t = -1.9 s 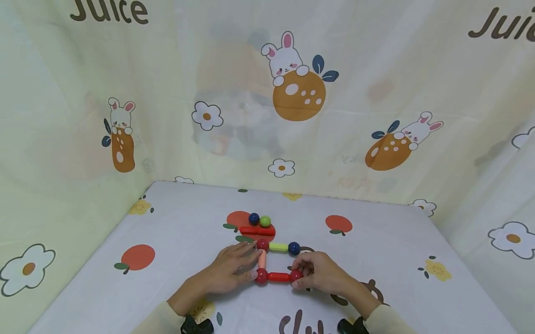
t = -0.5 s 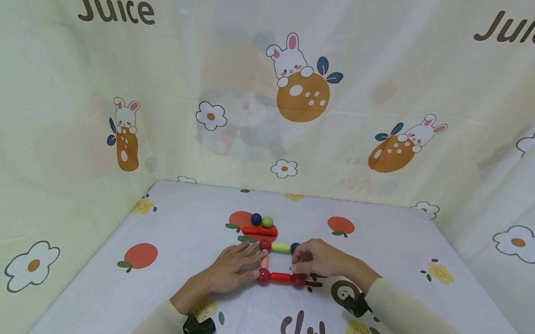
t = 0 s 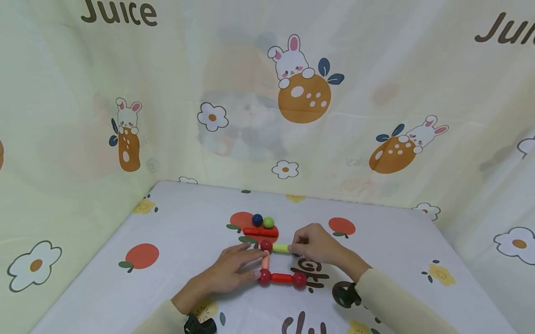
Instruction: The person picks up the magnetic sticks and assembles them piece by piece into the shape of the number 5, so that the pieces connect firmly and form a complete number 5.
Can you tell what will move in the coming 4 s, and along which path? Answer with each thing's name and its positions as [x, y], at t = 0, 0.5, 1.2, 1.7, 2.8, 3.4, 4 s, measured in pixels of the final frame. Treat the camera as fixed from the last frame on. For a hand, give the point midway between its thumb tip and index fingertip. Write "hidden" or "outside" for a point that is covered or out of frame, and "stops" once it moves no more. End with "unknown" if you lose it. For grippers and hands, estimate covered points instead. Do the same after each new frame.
red magnetic stick: [269, 233] [269, 233] [269, 233] [269, 235] [284, 231] [294, 230] [299, 229]
red magnetic stick: [252, 231] [252, 231] [252, 231] [253, 232] [270, 232] stops
right hand: [298, 248] [287, 228] [283, 231] [282, 237] [289, 231] [302, 226] [309, 225]

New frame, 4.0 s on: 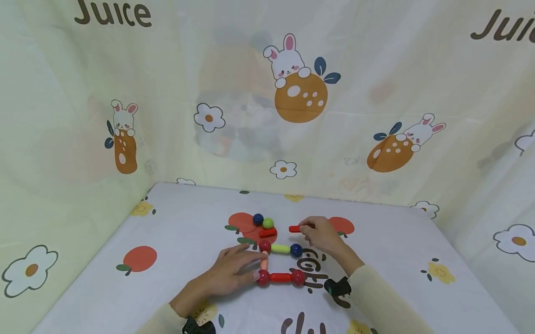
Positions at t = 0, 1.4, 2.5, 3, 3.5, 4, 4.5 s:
red magnetic stick: [297, 229] [306, 250] [308, 280] [308, 291] [301, 296] [300, 299] [300, 301]
right hand: [307, 225] [317, 247] [316, 278] [315, 281] [306, 283] [305, 285] [310, 260]

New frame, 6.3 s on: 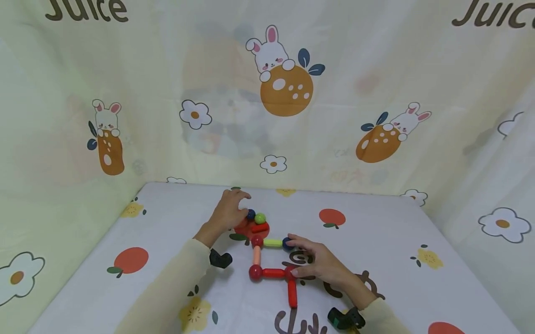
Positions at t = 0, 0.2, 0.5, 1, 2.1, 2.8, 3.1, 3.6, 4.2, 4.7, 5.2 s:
dark blue magnetic ball: [250, 214] [250, 214] [250, 214] [250, 214] [244, 212] [236, 217] [240, 220] [248, 236] [268, 267] [286, 294] [295, 316]
left hand: [258, 203] [256, 203] [251, 211] [257, 209] [256, 209] [248, 212] [252, 217] [260, 233] [281, 263] [298, 290] [306, 313]

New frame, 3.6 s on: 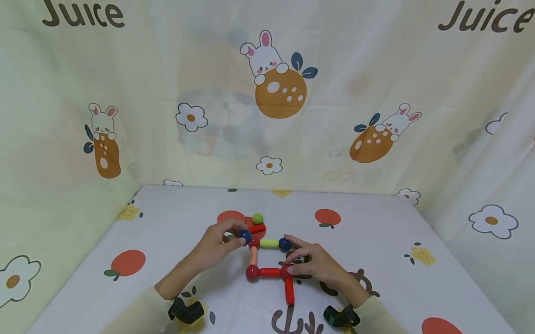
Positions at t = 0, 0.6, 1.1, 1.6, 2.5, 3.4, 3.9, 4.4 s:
dark blue magnetic ball: [244, 237] [265, 267] [282, 293] [291, 314] stops
left hand: [257, 233] [277, 262] [294, 288] [302, 312] [303, 312] [294, 291] [281, 254] [270, 231]

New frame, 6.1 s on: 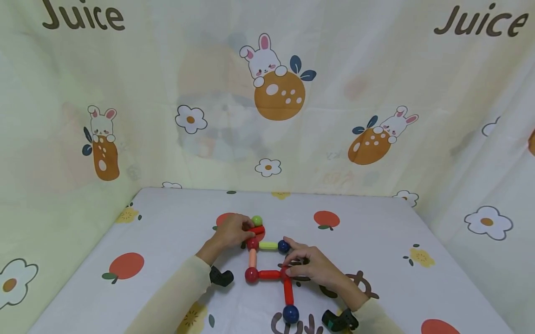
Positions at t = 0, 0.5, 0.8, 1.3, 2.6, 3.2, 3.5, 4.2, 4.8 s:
red magnetic stick: [256, 230] [254, 230] [246, 230] [232, 237] [255, 281] [267, 304] [271, 311] stops
left hand: [265, 230] [262, 230] [255, 229] [241, 236] [264, 278] [275, 300] [278, 306] [280, 310] [278, 299]

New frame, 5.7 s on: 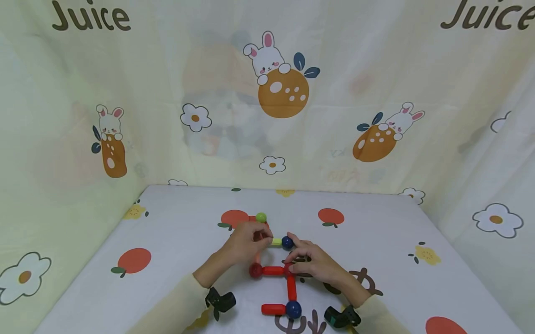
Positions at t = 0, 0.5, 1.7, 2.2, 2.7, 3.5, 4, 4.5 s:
lime green magnetic ball: [261, 218] [261, 218] [259, 218] [252, 218] [242, 228] [246, 280] [253, 305] [255, 303]
left hand: [281, 238] [277, 217] [273, 217] [267, 217] [257, 226] [263, 277] [272, 308] [277, 306]

